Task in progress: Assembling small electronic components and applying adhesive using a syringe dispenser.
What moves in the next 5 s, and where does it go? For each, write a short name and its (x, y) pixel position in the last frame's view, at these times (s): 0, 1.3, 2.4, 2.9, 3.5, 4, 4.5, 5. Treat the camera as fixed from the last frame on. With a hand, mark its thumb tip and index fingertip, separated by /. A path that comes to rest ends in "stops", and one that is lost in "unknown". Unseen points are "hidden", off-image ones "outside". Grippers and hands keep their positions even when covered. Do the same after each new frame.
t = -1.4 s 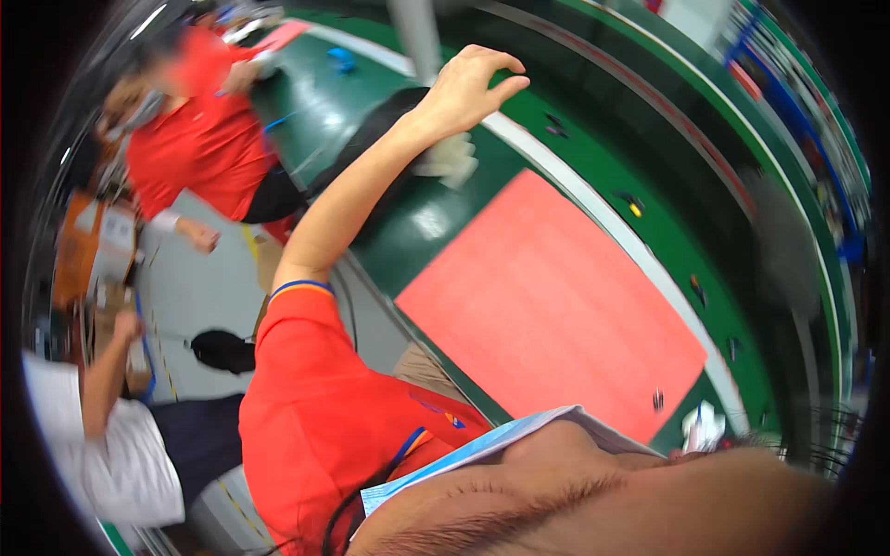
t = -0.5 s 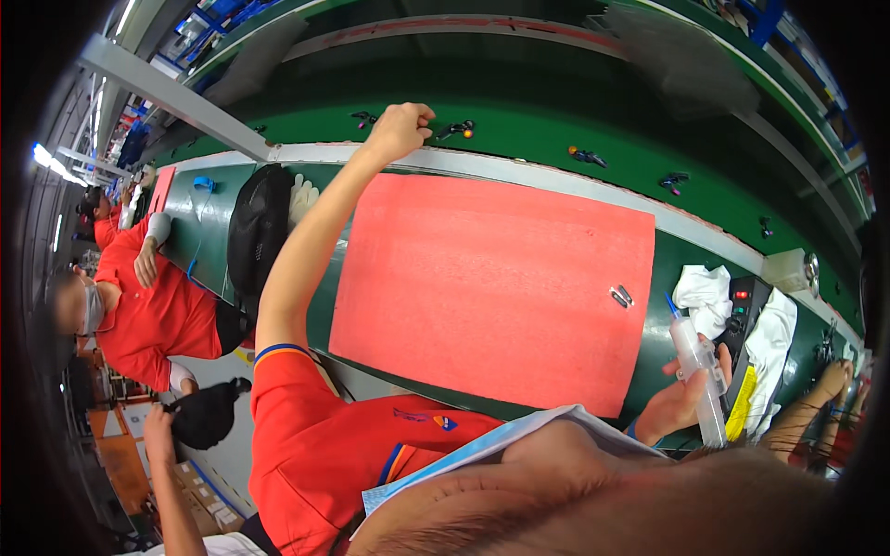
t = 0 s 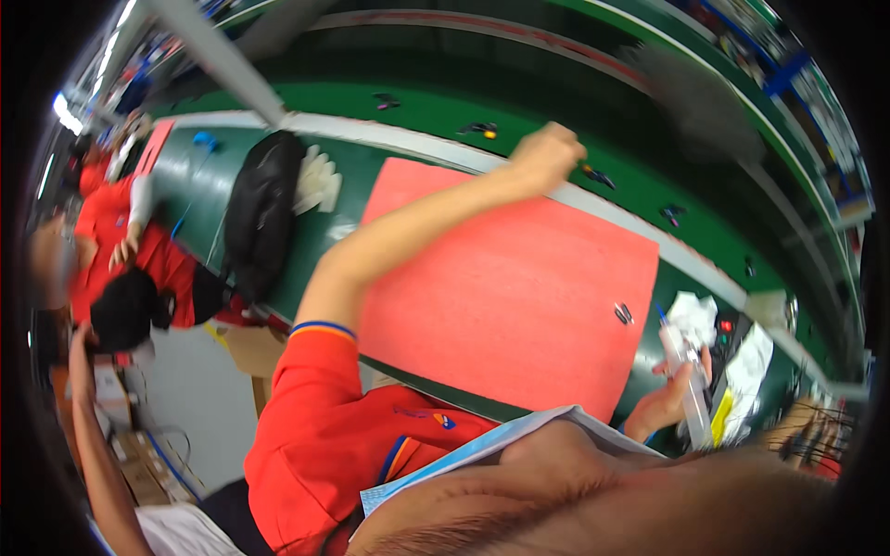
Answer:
clear glue syringe with blue tip: (688, 385) hidden (683, 401) (625, 382) (611, 380) (607, 378) (609, 380) (629, 392)
black earbud assembly with yellow piece: (598, 177) (598, 177) (607, 172) (565, 289) stops
left hand: (569, 164)/(576, 159) (631, 216)/(630, 213) (573, 172)/(576, 161) (544, 292)/(541, 287) (541, 297)/(541, 294) (541, 298)/(540, 294) (540, 297)/(539, 293) (541, 291)/(550, 291)
right hand: (688, 365)/(704, 349) (692, 364)/(700, 353) (683, 377)/(698, 355) (595, 349)/(633, 327) (578, 341)/(609, 326) (573, 339)/(604, 323) (574, 338)/(605, 324) (607, 365)/(652, 343)

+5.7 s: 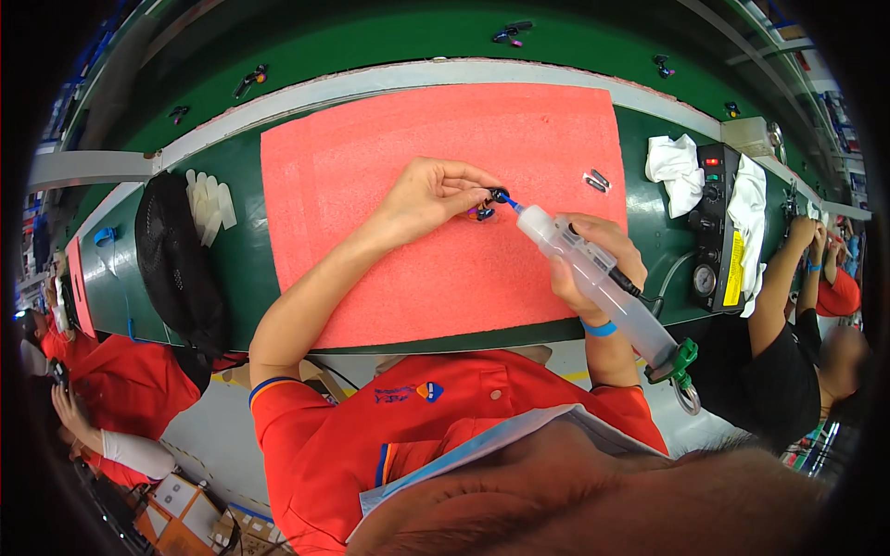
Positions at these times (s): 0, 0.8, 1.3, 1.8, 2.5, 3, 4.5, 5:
clear glue syringe with blue tip: (601, 281) (597, 281) (590, 283) (614, 285) (620, 280) (628, 281) (597, 277) (599, 278)
black earbud assembly with yellow piece: (492, 202) (491, 204) (489, 203) (452, 59) (350, 43) stops
black earbud assembly with yellow piece: (512, 33) (512, 33) (512, 33) (512, 33) (499, 75) (489, 105) (517, 198) (518, 199)
left hand: (483, 195)/(497, 187) (486, 197)/(500, 188) (487, 195)/(501, 187) (439, 56)/(442, 47) (472, 20)/(475, 13) (468, 81)/(462, 82) (487, 195)/(488, 194) (487, 195)/(488, 194)
right hand: (549, 256)/(581, 223) (547, 254)/(576, 221) (542, 252)/(574, 219) (576, 262)/(615, 224) (576, 252)/(615, 216) (586, 255)/(621, 219) (549, 244)/(577, 211) (549, 245)/(576, 214)

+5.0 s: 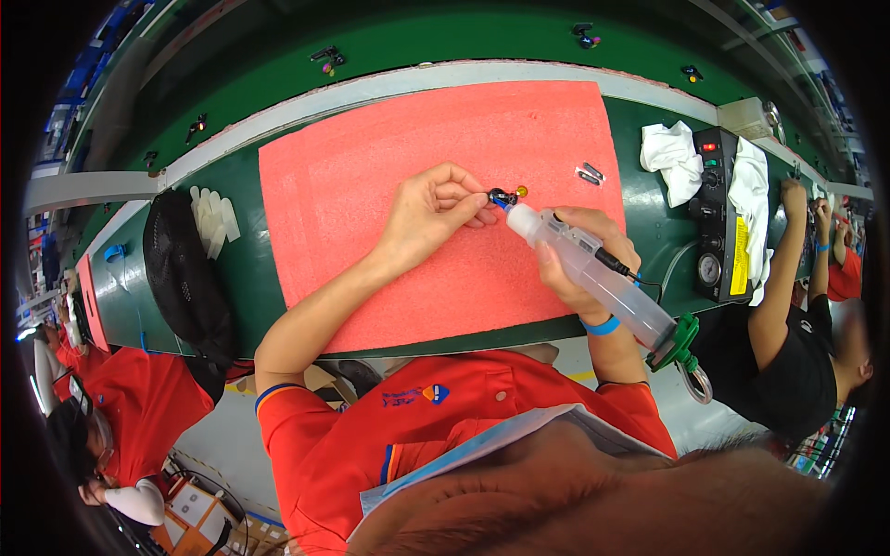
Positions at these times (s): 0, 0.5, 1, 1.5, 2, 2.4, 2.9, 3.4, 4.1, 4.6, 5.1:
clear glue syringe with blue tip: (592, 272) (593, 272) (603, 271) (613, 279) (604, 275) (596, 269) (596, 272) (597, 269) (618, 285) (626, 273) (633, 274)
black earbud assembly with yellow piece: (503, 197) (503, 200) (500, 194) (490, 202) (487, 206) (487, 208) (489, 210) (462, 119) (433, 38) (390, 40) (390, 40)
black earbud assembly with yellow piece: (585, 36) (585, 36) (585, 36) (585, 36) (585, 36) (585, 36) (585, 36) (585, 36) (585, 36) (532, 25) (540, 50)
right hand: (541, 242)/(565, 209) (541, 240)/(569, 201) (551, 250)/(587, 202) (570, 259)/(611, 218) (555, 248)/(588, 212) (543, 242)/(570, 208) (544, 243)/(569, 210) (543, 243)/(568, 210) (579, 260)/(629, 226) (582, 249)/(630, 216) (588, 249)/(632, 215)

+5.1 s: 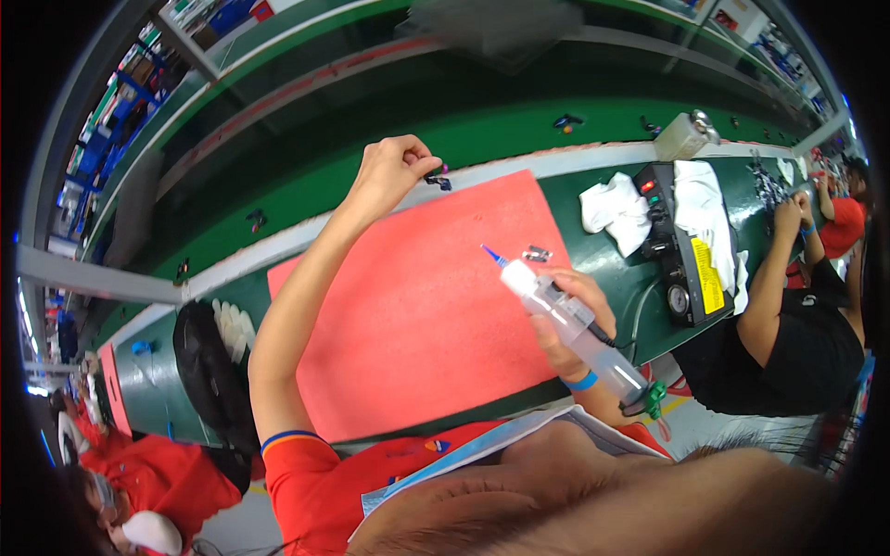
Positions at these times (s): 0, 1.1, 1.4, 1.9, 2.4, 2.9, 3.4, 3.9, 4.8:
clear glue syringe with blue tip: (574, 328) (543, 334) (541, 335) (548, 332) (550, 330) (556, 334) (552, 337) (541, 338) (543, 338)
black earbud assembly with yellow piece: (438, 177) (459, 287) (461, 288) (462, 291) (462, 292) (460, 289) (448, 300) (453, 301) (459, 301)
left hand: (433, 164)/(422, 164) (447, 294)/(446, 293) (447, 295)/(446, 293) (448, 297)/(447, 296) (449, 297)/(447, 295) (444, 295)/(449, 287) (446, 293)/(455, 285) stops
right hand: (531, 318)/(559, 279) (496, 320)/(513, 287) (497, 320)/(511, 289) (501, 319)/(517, 288) (503, 318)/(519, 287) (516, 329)/(547, 284) (509, 329)/(531, 290) (495, 325)/(509, 293) (497, 325)/(510, 296)

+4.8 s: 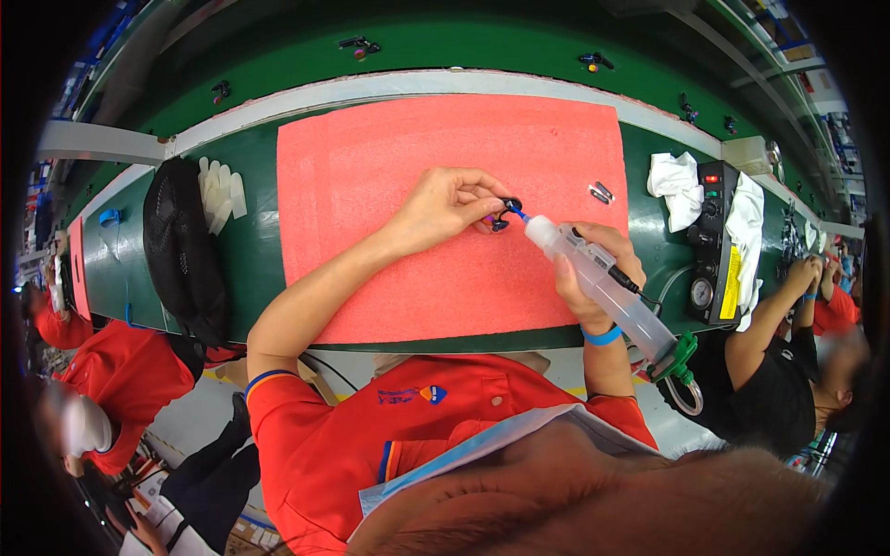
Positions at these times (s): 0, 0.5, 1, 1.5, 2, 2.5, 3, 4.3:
clear glue syringe with blue tip: (602, 285) (594, 292) (618, 301) (626, 288) (634, 299) (636, 291) (637, 282) (642, 286)
black earbud assembly with yellow piece: (505, 213) (504, 216) (505, 211) (516, 213) (524, 59) (533, 41) (431, 41) (431, 41)
black earbud assembly with yellow piece: (595, 61) (595, 61) (595, 61) (595, 61) (595, 61) (595, 61) hidden (491, 158)
left hand: (498, 203)/(507, 198) (499, 205)/(508, 197) (496, 204)/(496, 184) (491, 200)/(496, 181) (482, 55)/(485, 47) (493, 36)/(500, 27) (544, 52)/(545, 51) (484, 147)/(477, 148)
right hand: (554, 254)/(584, 229) (550, 255)/(579, 231) (582, 279)/(626, 250) (592, 266)/(634, 227) (597, 272)/(635, 235) (595, 259)/(637, 232) (610, 266)/(641, 234) (621, 268)/(652, 229)

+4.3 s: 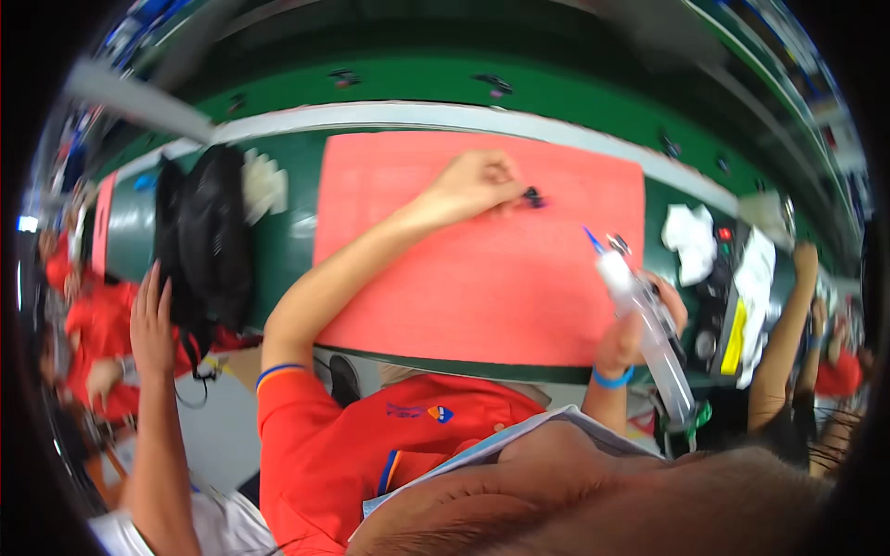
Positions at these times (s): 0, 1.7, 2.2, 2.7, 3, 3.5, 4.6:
clear glue syringe with blue tip: (647, 331) (613, 327) (614, 323) (634, 334) (629, 334) (629, 338) (610, 328)
black earbud assembly with yellow piece: (531, 197) hidden (558, 244) (555, 254) (547, 244) (529, 247) (530, 253)
right hand: (629, 312)/(662, 280) (574, 293)/(601, 268) (571, 288)/(606, 263) (603, 317)/(642, 284) (598, 316)/(637, 277) (598, 315)/(639, 289) (571, 294)/(598, 270)

